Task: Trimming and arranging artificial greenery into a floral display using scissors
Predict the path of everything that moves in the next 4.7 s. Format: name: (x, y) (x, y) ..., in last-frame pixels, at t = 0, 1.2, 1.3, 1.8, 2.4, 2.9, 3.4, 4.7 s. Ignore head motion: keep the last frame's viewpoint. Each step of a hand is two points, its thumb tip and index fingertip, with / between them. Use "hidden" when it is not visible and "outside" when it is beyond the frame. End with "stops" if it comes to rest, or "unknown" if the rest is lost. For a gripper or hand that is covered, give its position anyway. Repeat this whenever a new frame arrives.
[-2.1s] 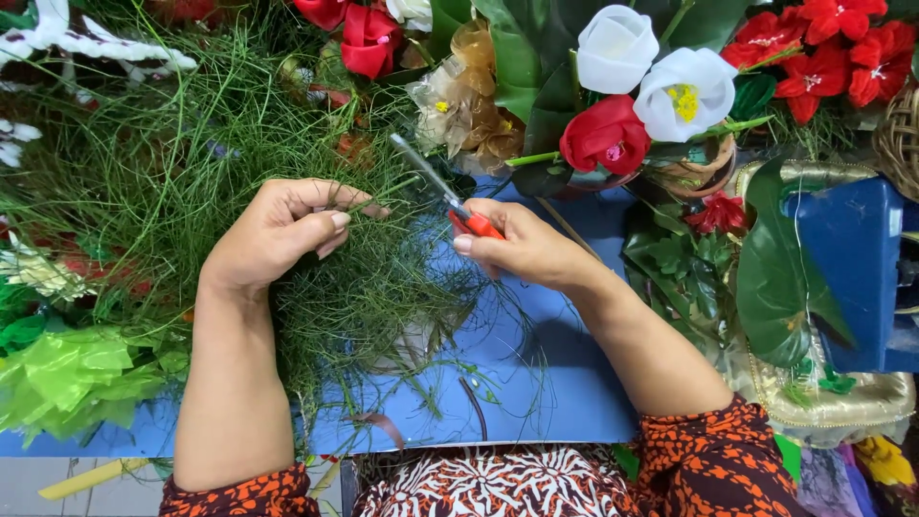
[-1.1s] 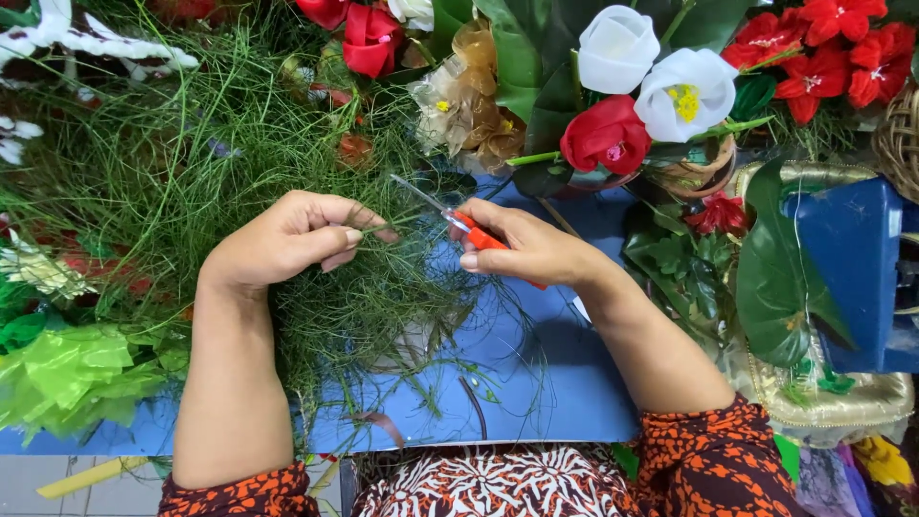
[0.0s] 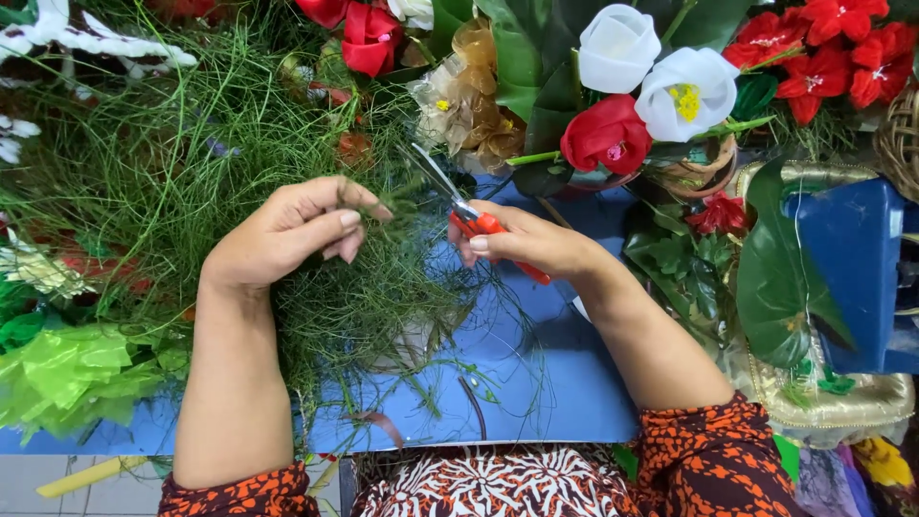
orange-handled scissors: (468, 214) (464, 211) (465, 206) (467, 214) (469, 214) (470, 210) (477, 195) (466, 210)
wispy green sprig bunch: (373, 205) (373, 194) (372, 193) (363, 192) (372, 175) (378, 177) (377, 164) (380, 171)
left hand: (353, 216)/(383, 212) (364, 210)/(391, 195) (364, 209)/(391, 193) (343, 208)/(370, 192) (357, 192)/(378, 172) (364, 194)/(393, 174) (355, 183)/(374, 175) (362, 180)/(376, 179)
right hand: (470, 249)/(453, 246) (461, 246)/(465, 238) (464, 241)/(470, 235) (463, 249)/(453, 240) (466, 248)/(459, 250) (464, 241)/(463, 247) (462, 221)/(461, 225) (455, 240)/(461, 242)

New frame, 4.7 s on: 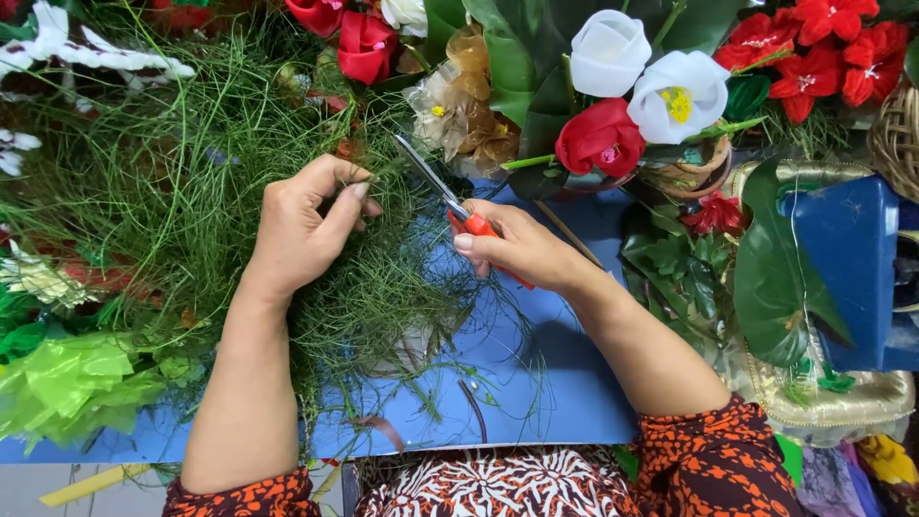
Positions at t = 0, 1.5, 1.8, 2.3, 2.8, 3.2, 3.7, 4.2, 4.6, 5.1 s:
wispy green sprig bunch: (376, 177) (374, 179) (373, 177) (367, 168) (372, 176) (373, 175) (360, 163) (336, 150) (332, 155) (357, 174)
left hand: (359, 186)/(372, 185) (357, 181)/(377, 181) (355, 180)/(375, 179) (346, 172)/(366, 172) (356, 181)/(373, 179) (355, 180)/(372, 178) (341, 172)/(360, 166) (329, 164)/(339, 143) (333, 169)/(336, 149) (358, 190)/(363, 171)
right hand: (452, 244)/(458, 246) (447, 251)/(449, 255) (448, 249)/(451, 252) (449, 251)/(445, 251) (448, 246)/(451, 251) (451, 242)/(453, 242) (451, 233)/(453, 229) (450, 235)/(446, 228) (442, 250)/(440, 240) (441, 254)/(439, 240)

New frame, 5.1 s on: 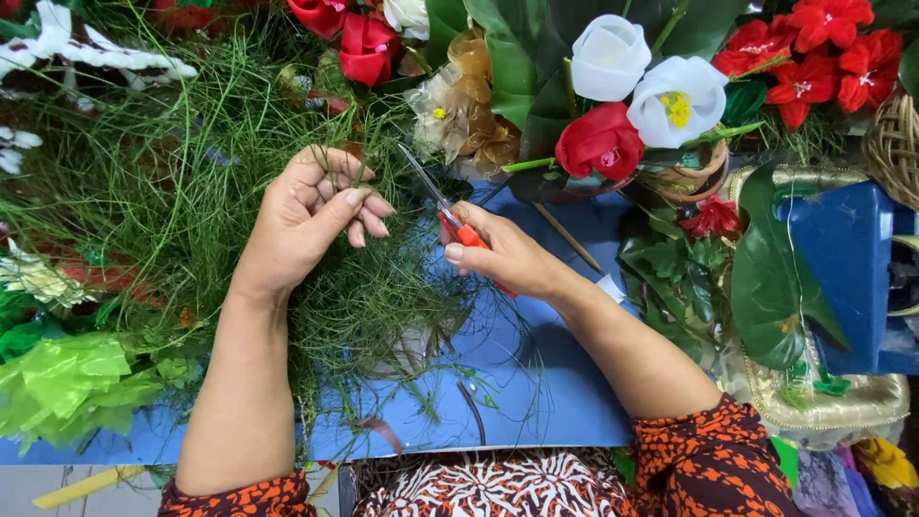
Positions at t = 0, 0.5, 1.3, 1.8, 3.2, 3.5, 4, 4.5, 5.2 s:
orange-handled scissors: (454, 221) (452, 216) (451, 226) (457, 214) (419, 290) (436, 278) stops
wispy green sprig bunch: (359, 175) (351, 169) (330, 158) (356, 166) (356, 184) (467, 249) (550, 239) (644, 233) (614, 255)
left hand: (360, 191)/(365, 173) (352, 183)/(354, 164) (340, 176)/(326, 151) (358, 182)/(363, 160) (384, 200)/(376, 196) (464, 249)/(478, 241) (531, 234)/(557, 225) (529, 258)/(545, 247) (559, 238)/(579, 194)
right hand: (441, 255)/(440, 242) (443, 249)/(448, 244) (444, 258)/(438, 249) (444, 246)/(440, 233) (415, 274)/(430, 246) (461, 251)/(473, 232) (548, 239)/(550, 232) (615, 204)/(620, 207) (589, 223)/(592, 218)

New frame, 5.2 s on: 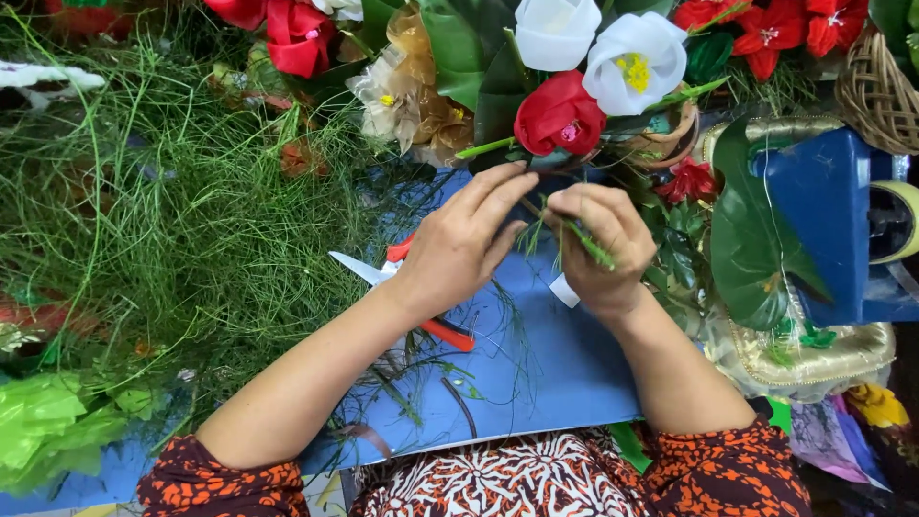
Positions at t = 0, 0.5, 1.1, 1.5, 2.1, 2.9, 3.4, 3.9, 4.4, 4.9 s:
orange-handled scissors: (395, 276) (395, 276) (395, 276) (395, 276) (395, 276) (389, 290) (410, 261) (443, 269) (434, 235) (419, 235)
wispy green sprig bunch: (577, 234) (531, 221) (498, 214) (483, 210) (378, 170) (319, 163) (259, 159) (260, 153) (296, 168) (310, 179)
left hand: (521, 221)/(535, 172) (505, 231)/(518, 230) (480, 256)/(487, 280) (460, 244)/(475, 261) (383, 203)/(401, 195) (320, 200)/(320, 209) (265, 193)/(287, 193) (264, 180)/(283, 182) (308, 198)/(322, 193) (320, 205)/(334, 205)
right hand: (549, 202)/(551, 197) (526, 239)/(596, 177) (526, 224)/(521, 233) (614, 176)/(603, 193) (441, 300)/(436, 279) (424, 324)/(389, 246) (434, 296)/(407, 241) (471, 303)/(450, 243) (448, 269)/(425, 255) (427, 257)/(413, 261)

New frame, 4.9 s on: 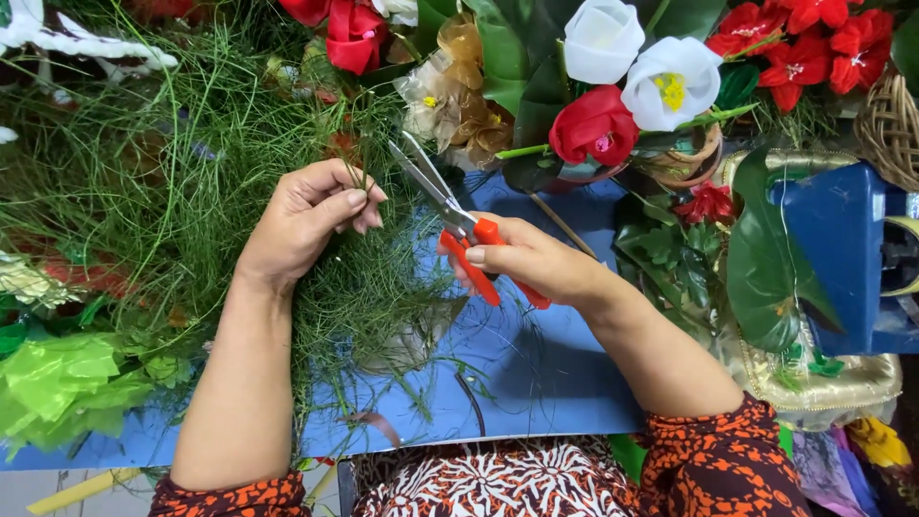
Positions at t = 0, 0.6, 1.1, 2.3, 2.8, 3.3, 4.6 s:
orange-handled scissors: (465, 228) (468, 227) (467, 217) (426, 254) stops
wispy green sprig bunch: (359, 169) (363, 168) (357, 166) (410, 218) (518, 261) (637, 229) (642, 207)
left hand: (366, 195)/(378, 196) (369, 193)/(381, 193) (365, 191)/(377, 190) (399, 221)/(414, 228) (468, 284)/(462, 305) (524, 258)/(537, 231) (542, 212)/(563, 204)
right hand: (465, 252)/(449, 256) (461, 252)/(454, 256) (459, 244)/(450, 247) (448, 251)/(464, 189) (485, 284)/(480, 269) (592, 223)/(598, 217) (615, 172)/(621, 178)

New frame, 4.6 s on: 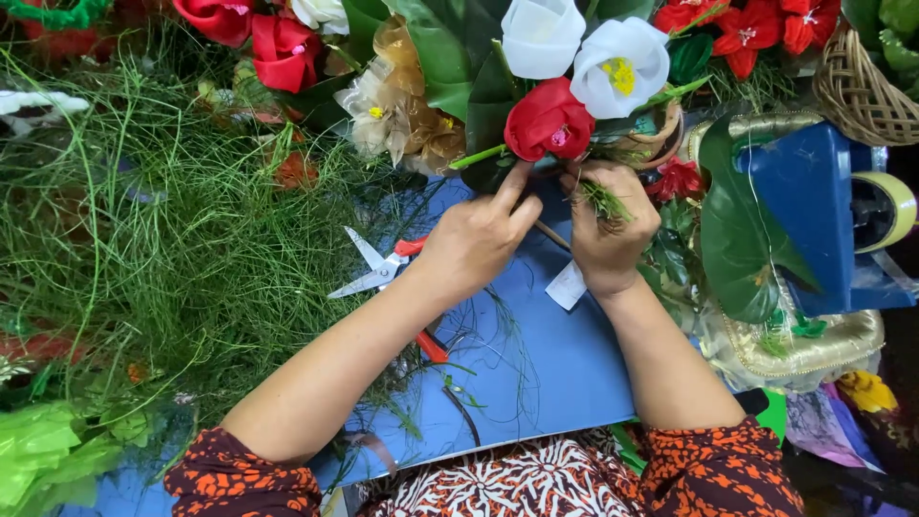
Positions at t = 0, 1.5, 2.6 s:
wispy green sprig bunch: (600, 198) (595, 196) (595, 180)
left hand: (503, 212)/(523, 203) (503, 192)/(540, 172) (504, 202)/(545, 168)

